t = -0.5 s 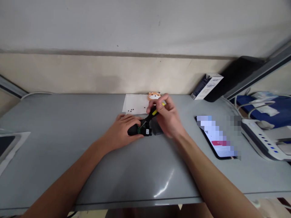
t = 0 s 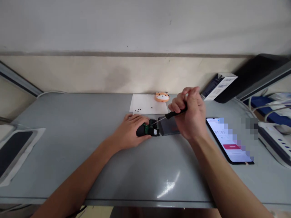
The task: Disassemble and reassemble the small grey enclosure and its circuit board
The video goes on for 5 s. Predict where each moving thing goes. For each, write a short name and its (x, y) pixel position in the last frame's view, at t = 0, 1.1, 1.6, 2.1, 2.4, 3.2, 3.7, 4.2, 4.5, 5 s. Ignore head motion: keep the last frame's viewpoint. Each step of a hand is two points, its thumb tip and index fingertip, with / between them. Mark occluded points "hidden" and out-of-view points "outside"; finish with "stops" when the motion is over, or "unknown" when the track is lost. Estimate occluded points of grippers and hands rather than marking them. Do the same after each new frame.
left hand: (149, 136)/(148, 127) (150, 134)/(150, 126) (135, 122)/(136, 122) (135, 121)/(137, 123) (135, 121)/(137, 123) (135, 121)/(139, 121) (150, 133)/(155, 121) (150, 133)/(154, 123) (150, 133)/(154, 122) (149, 128)/(151, 127)
right hand: (196, 84)/(181, 97) (194, 84)/(180, 100) (199, 81)/(182, 100) (205, 78)/(188, 97) (206, 79)/(187, 98) (202, 82)/(185, 100) (201, 81)/(185, 100) (207, 79)/(188, 98) stops

